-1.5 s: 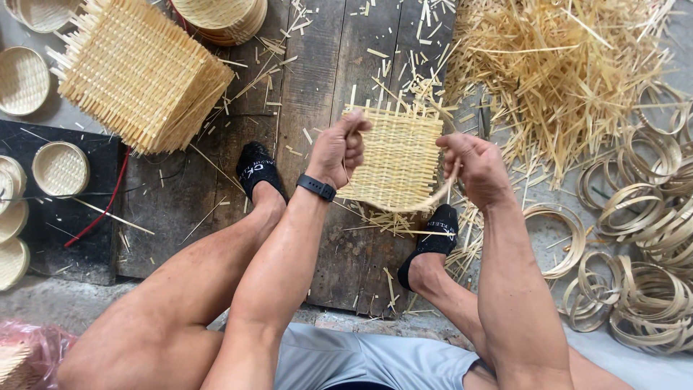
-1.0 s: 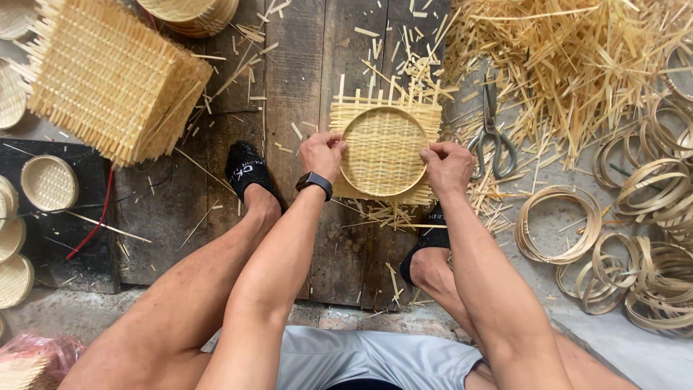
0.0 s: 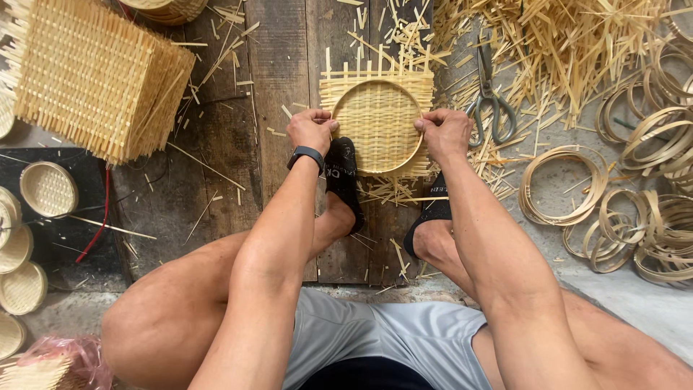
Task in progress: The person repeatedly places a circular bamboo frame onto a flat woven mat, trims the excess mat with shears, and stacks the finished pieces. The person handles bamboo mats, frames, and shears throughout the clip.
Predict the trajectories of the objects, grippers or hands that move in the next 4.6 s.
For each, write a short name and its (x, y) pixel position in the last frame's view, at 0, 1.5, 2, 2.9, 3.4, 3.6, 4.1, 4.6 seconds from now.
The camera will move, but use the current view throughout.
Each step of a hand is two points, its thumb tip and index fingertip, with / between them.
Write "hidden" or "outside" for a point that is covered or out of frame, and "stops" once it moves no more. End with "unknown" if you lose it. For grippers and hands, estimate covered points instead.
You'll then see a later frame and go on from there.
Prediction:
thin bamboo ring: (376, 126) (381, 131) (377, 130) (379, 129) (361, 144) (354, 143) (374, 128) (385, 129)
woven bamboo mat: (377, 125) (377, 121) (376, 124) (383, 135) (372, 149) (361, 143) (381, 120) (392, 121)
round wooden mold: hidden hidden hidden hidden (364, 143) (354, 143) (374, 130) (385, 130)
large metal shears: (487, 93) (487, 93) (487, 93) (487, 93) (487, 93) (487, 93) (490, 108) (445, 119)
left hand: (334, 124)/(328, 117) (371, 83)/(371, 86) (371, 74)/(365, 79) (406, 103)/(393, 84) (363, 188)/(376, 180) (342, 191)/(345, 180) (394, 158)/(382, 109) (410, 150)/(385, 105)
right hand: (420, 122)/(425, 115) (386, 86)/(386, 82) (396, 79)/(403, 85) (580, 285)/(577, 278) (476, 170)/(475, 168) (463, 135)/(484, 120) (481, 153)/(485, 140) (443, 146)/(467, 136)

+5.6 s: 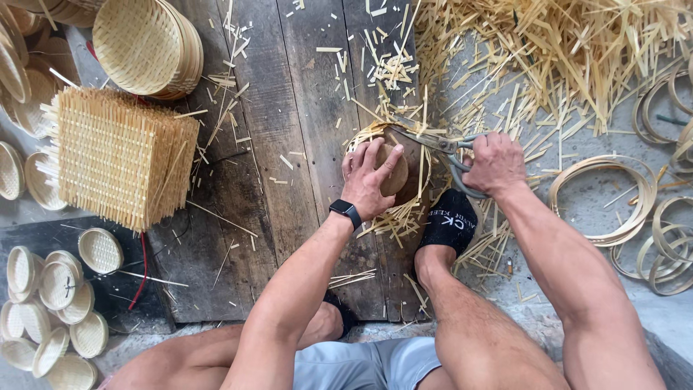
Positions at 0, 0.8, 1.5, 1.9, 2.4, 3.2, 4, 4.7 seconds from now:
large metal shears: (446, 146) (449, 147) (501, 167) (470, 166) (461, 153) (449, 151) stops
left hand: (391, 199)/(401, 147) (388, 200)/(404, 149) (400, 199)/(406, 149) (410, 186)/(372, 144) (418, 182)/(368, 145) (409, 197)/(391, 142) (410, 194)/(383, 142) (404, 203)/(394, 146)
right hand: (467, 159)/(480, 148) (466, 160)/(487, 159) (488, 179)/(495, 195) (474, 185)/(501, 174) (472, 176)/(499, 158) (471, 167)/(489, 155) (461, 165)/(486, 149) (476, 158)/(489, 156)

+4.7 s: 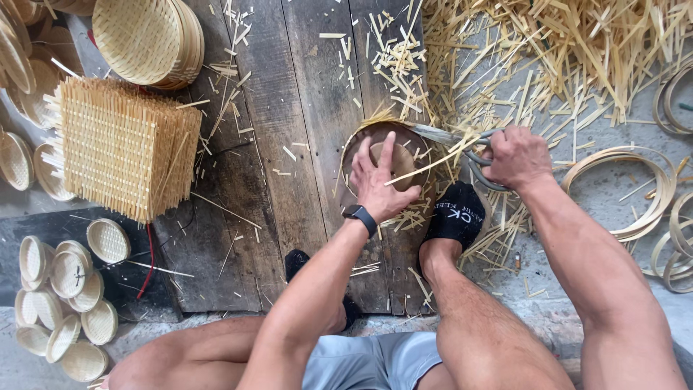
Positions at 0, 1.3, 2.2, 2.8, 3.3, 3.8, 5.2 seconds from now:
thin bamboo ring: (387, 165) (390, 167) (395, 166) (394, 173) (397, 176) (400, 177) (388, 160)
round wooden mold: (389, 166) (392, 170) (396, 168) (395, 175) (395, 180) (400, 180) (390, 161)
large metal shears: (462, 141) (467, 132) (511, 132) (449, 144) (509, 113) stops
left hand: (410, 196)/(400, 137) (385, 209)/(419, 164) (420, 198)/(401, 140) (381, 208)/(422, 181) (389, 135)/(382, 135) (400, 134)/(392, 130) (370, 192)/(362, 172)
right hand: (486, 150)/(500, 147) (480, 145)/(503, 140) (484, 168)/(522, 164) (463, 164)/(493, 150) (455, 169)/(467, 154) (435, 165)/(439, 164) (427, 171)/(436, 164)

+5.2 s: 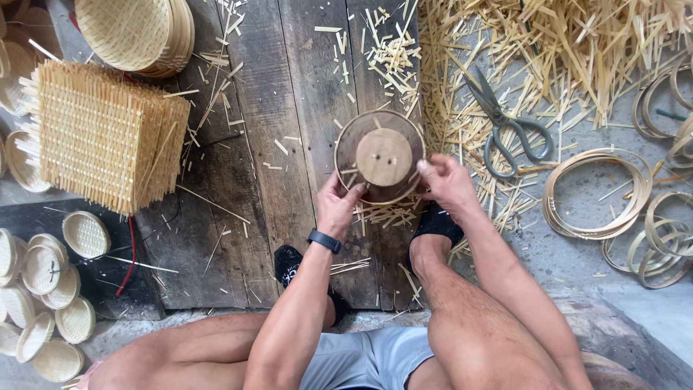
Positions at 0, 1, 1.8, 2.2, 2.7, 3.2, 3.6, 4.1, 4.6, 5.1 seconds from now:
thin bamboo ring: (379, 157) (365, 168) hidden hidden hidden hidden hidden hidden hidden hidden
round wooden mold: (381, 157) (448, 160) (371, 127) (361, 128) (361, 128) hidden hidden hidden hidden hidden
woven bamboo mat: (89, 138) (89, 138) (89, 138) (71, 115) (17, 86) (357, 151) (359, 151) (356, 157) stops
thin bamboo ring: hidden hidden hidden hidden hidden (598, 191) (598, 191) (598, 191) (605, 197) (595, 122)
left hand: (361, 188)/(353, 168) (331, 171)/(337, 184) (341, 122)/(342, 119) (150, 143)/(98, 132) (15, 122)/(17, 126) (365, 208)/(375, 183) (326, 158)/(320, 156) (309, 166)/(277, 153) (267, 159)/(231, 146) (497, 217)/(502, 161)
right hand: (417, 168)/(426, 162) (471, 172)/(456, 150) (421, 136)/(398, 134) (414, 162)/(408, 160) (394, 158)/(392, 150) (409, 149)/(413, 139) (408, 150)/(411, 140) (472, 154)/(487, 143) (559, 211)/(567, 210) (565, 174)/(580, 159)

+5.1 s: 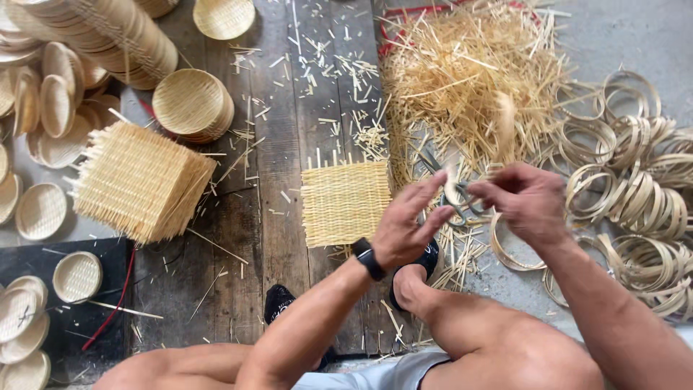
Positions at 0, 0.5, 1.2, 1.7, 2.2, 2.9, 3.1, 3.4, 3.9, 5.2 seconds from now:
thin bamboo ring: (479, 152) (393, 262) (380, 283) (379, 274) (333, 168) (344, 199) (345, 198) (349, 203) stops
left hand: (442, 212)/(439, 176) (389, 213)/(390, 188) (347, 179)/(369, 198) (324, 166)/(344, 215) (274, 156)/(294, 164) (303, 164)/(303, 181) (304, 178)/(309, 178) (315, 204)/(313, 193) (313, 208)/(311, 203) (316, 215)/(311, 212)
right hand: (477, 190)/(485, 185) (384, 180)/(379, 182) (361, 227)/(358, 213) (353, 217)/(355, 214) (413, 140)/(389, 153) (401, 159)/(389, 175) (390, 188)/(391, 183) (384, 196)/(389, 193) (383, 202)/(387, 197) (380, 201)/(386, 197)

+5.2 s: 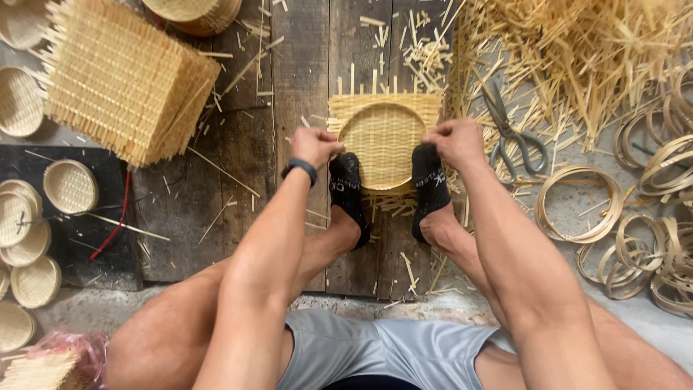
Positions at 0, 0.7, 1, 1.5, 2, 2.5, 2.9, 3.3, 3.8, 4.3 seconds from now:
round wooden mold: hidden hidden hidden hidden (387, 144) (385, 151) (391, 154) stops
large metal shears: (508, 133) (508, 133) (508, 133) (508, 133) (508, 133) (502, 146) (479, 158) (456, 148) stops
woven bamboo mat: (383, 141) (397, 138) (388, 143) (382, 147) (395, 153) (392, 148) (399, 151) stops
thin bamboo ring: (383, 146) (393, 149) (388, 151) (381, 150) (386, 150) (385, 153) (391, 154) stops
left hand: (341, 145)/(334, 141) (385, 105)/(384, 102) (381, 101)/(381, 104) (386, 106)/(379, 101) (374, 184)/(392, 174) (410, 163)/(384, 120) (390, 190)/(423, 141) (413, 182)/(405, 130) (397, 193)/(417, 146) (415, 179)/(396, 126)
right hand: (421, 140)/(428, 135) (373, 194)/(373, 148) (390, 104)/(389, 102) (453, 79)/(447, 84) (525, 164)/(531, 157) (493, 175)/(504, 167) (467, 178)/(493, 170) (470, 158)/(482, 156) (472, 157)/(482, 153) (465, 160)/(483, 154)

